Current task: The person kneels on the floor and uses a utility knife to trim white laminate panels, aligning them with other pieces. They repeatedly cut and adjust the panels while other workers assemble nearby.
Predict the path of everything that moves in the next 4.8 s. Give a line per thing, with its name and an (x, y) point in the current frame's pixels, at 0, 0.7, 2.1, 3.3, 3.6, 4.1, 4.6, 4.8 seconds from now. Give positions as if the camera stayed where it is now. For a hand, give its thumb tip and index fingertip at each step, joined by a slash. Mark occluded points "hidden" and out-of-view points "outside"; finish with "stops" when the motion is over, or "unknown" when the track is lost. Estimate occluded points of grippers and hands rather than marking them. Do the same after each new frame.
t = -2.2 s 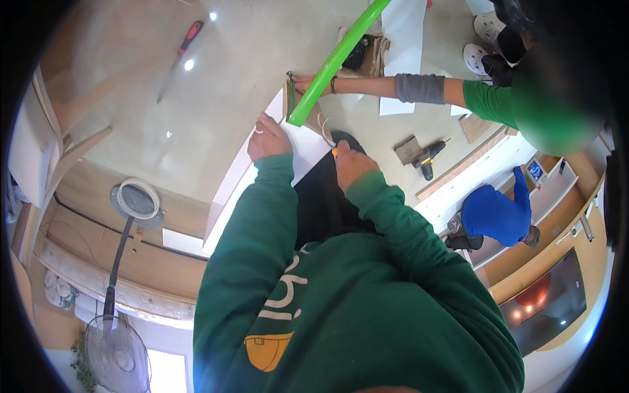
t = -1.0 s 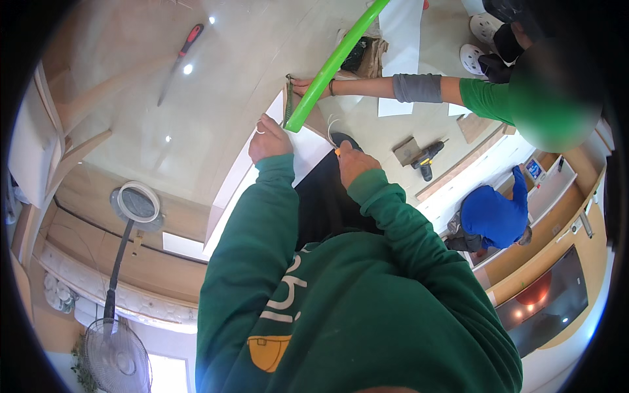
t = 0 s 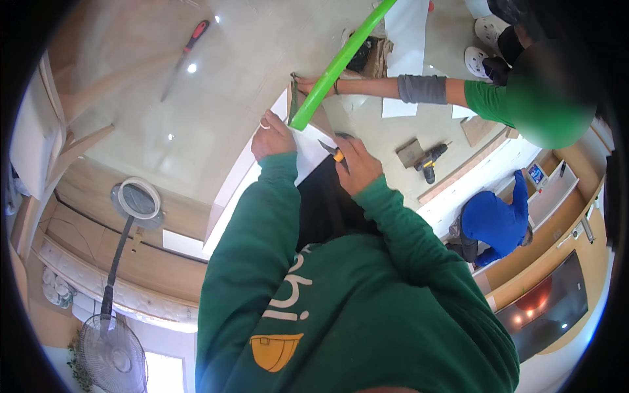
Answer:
yellow and black utility knife: (338, 156) (321, 144) (322, 53) (293, 57) (291, 63) (297, 101) (319, 218) (322, 222)
thin curled white laminate trimming: (264, 126) (282, 112) hidden (329, 237) (329, 244) (325, 258) hidden hidden
left hand: (270, 111)/(272, 120) (275, 113)/(273, 110) (337, 192)/(333, 190) (332, 237)/(325, 239) (331, 244)/(328, 244) (332, 257)/(330, 254) (329, 219)/(329, 215) (334, 219)/(333, 216)
right hand: (341, 164)/(340, 142) (318, 146)/(312, 122) (314, 68)/(316, 44) (284, 71)/(300, 58) (285, 78)/(299, 65) (285, 123)/(288, 108) (325, 224)/(321, 213) (325, 227)/(325, 217)

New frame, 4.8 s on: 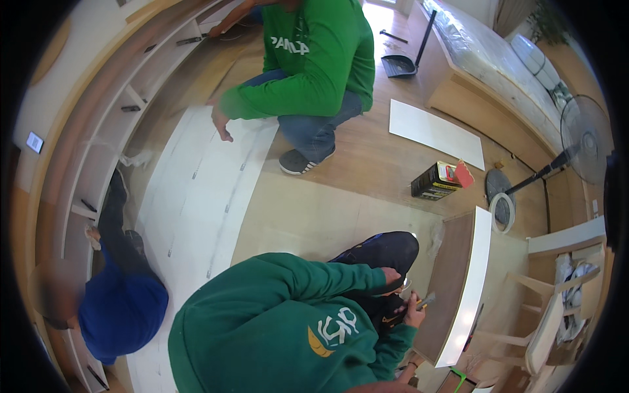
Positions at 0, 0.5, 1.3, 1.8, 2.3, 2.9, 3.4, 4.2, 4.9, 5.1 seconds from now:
yellow and black utility knife: (421, 305) (410, 309) (409, 305) (408, 303) (401, 302) hidden hidden (400, 306) (419, 356) (415, 375)
left hand: (393, 293)/(392, 291) (400, 290)/(404, 284) (397, 296)/(396, 291) (394, 296)/(395, 292) (397, 296)/(394, 292) (398, 295)/(399, 292) (397, 296)/(401, 291) (392, 297)/(392, 292) (405, 313)/(409, 309) (432, 331)/(438, 327)
right hand: (411, 294)/(407, 297) (407, 299)/(402, 301) (401, 298)/(401, 299) (402, 296)/(400, 298) (411, 295)/(400, 298) (413, 296)/(403, 296) (415, 294)/(405, 295) (407, 300)/(398, 300) (418, 353)/(415, 353) (418, 368)/(413, 367)

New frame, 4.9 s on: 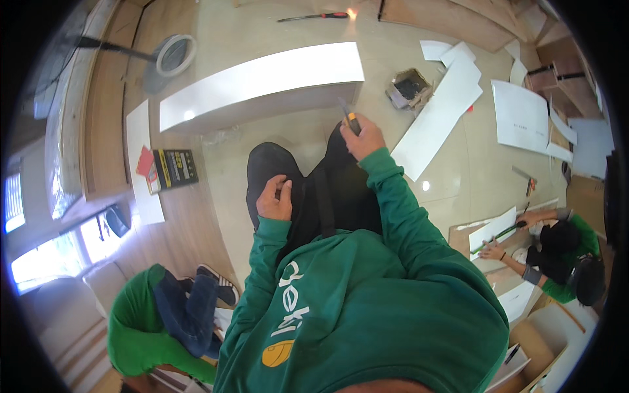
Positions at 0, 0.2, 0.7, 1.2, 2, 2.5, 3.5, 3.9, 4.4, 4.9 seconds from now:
yellow and black utility knife: (352, 119) (388, 99) (361, 94) (366, 95) (364, 71) (369, 93) (359, 96) (360, 100) (357, 101) (355, 104)
left hand: (291, 182)/(286, 176) (304, 129)/(297, 121) (342, 65)/(335, 63) (340, 60)/(333, 66) stops
right hand: (345, 128)/(349, 124) (374, 102)/(376, 105) (358, 94)/(364, 91) (362, 94)/(368, 94) (357, 68)/(366, 67) (364, 90)/(370, 91) (358, 98)/(365, 101) (357, 102)/(364, 107) (355, 104)/(362, 108) (354, 109)/(360, 110)

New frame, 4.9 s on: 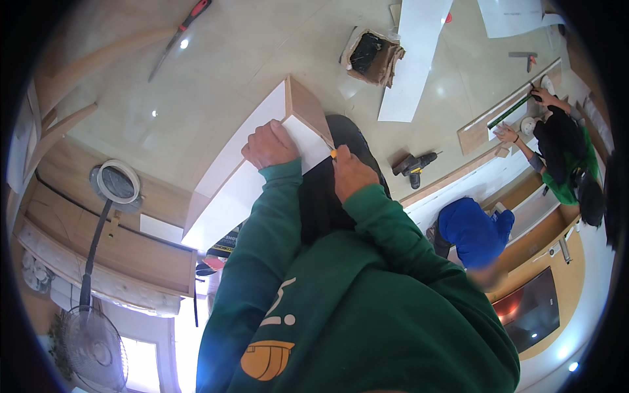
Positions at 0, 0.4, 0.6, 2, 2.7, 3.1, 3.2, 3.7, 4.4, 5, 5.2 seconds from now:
yellow and black utility knife: (333, 154) (336, 157) (334, 153) (337, 155) (341, 154) (319, 137) (324, 147) (318, 139) (341, 132) (402, 119) (405, 106)
left hand: (276, 122)/(276, 126) (276, 122)/(276, 126) (276, 124)/(276, 126) (275, 122)/(274, 124) (275, 122)/(275, 126) (276, 122)/(276, 125) (275, 123)/(276, 125) (276, 124)/(276, 128) (271, 121)/(264, 119) (343, 155)/(334, 153) (346, 194)/(337, 190)
right hand: (337, 165)/(343, 160) (343, 170)/(346, 163) (342, 168)/(345, 161) (347, 170)/(349, 163) (347, 168)/(351, 160) (321, 147)/(325, 130) (323, 153)/(326, 135) (327, 153)/(328, 140) (346, 143)/(350, 132) (393, 128)/(404, 118) (398, 109)/(407, 102)

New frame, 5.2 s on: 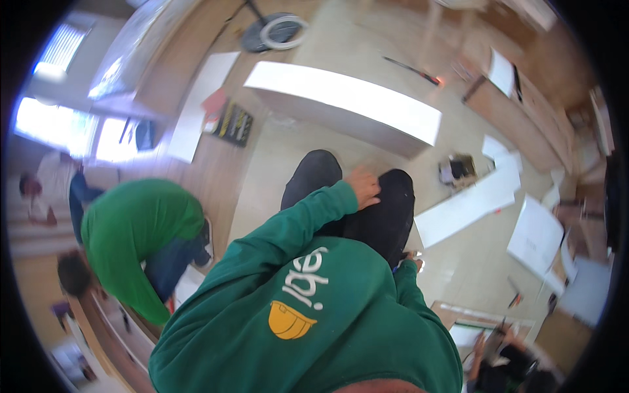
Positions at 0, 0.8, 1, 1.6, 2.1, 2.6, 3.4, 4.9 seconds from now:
small dark sanding block: hidden (340, 155) (339, 167) (338, 173) stops
left hand: (377, 200)/(374, 191) (288, 207)/(273, 199) (285, 203)/(270, 196) (287, 197)/(273, 190) stops
right hand: (410, 253)/(417, 258) (337, 160)/(337, 154) (337, 175)/(338, 168) stops

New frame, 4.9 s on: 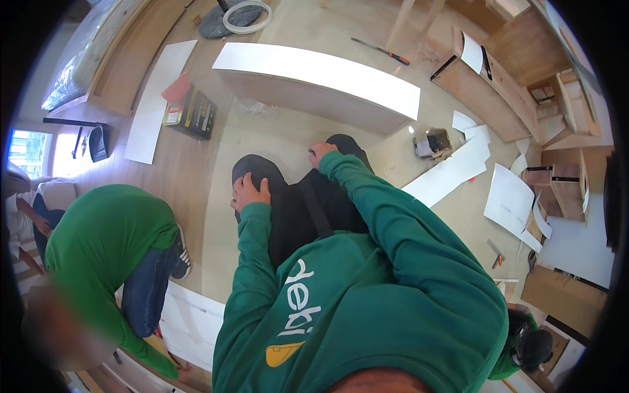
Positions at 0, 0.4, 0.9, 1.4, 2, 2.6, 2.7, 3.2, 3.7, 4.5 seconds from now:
small dark sanding block: (312, 151) (310, 148) (314, 147) (317, 146) (318, 144) (356, 132) (376, 141) (413, 116) (409, 124) hidden
right hand: (311, 156)/(310, 152) (310, 152)/(310, 149) (312, 150)/(312, 146) (316, 152)/(315, 149) (318, 149)/(316, 146) (349, 136)/(350, 133) (371, 140)/(371, 137) (409, 112)/(414, 113) (405, 120)/(412, 116) (401, 111)/(402, 114)

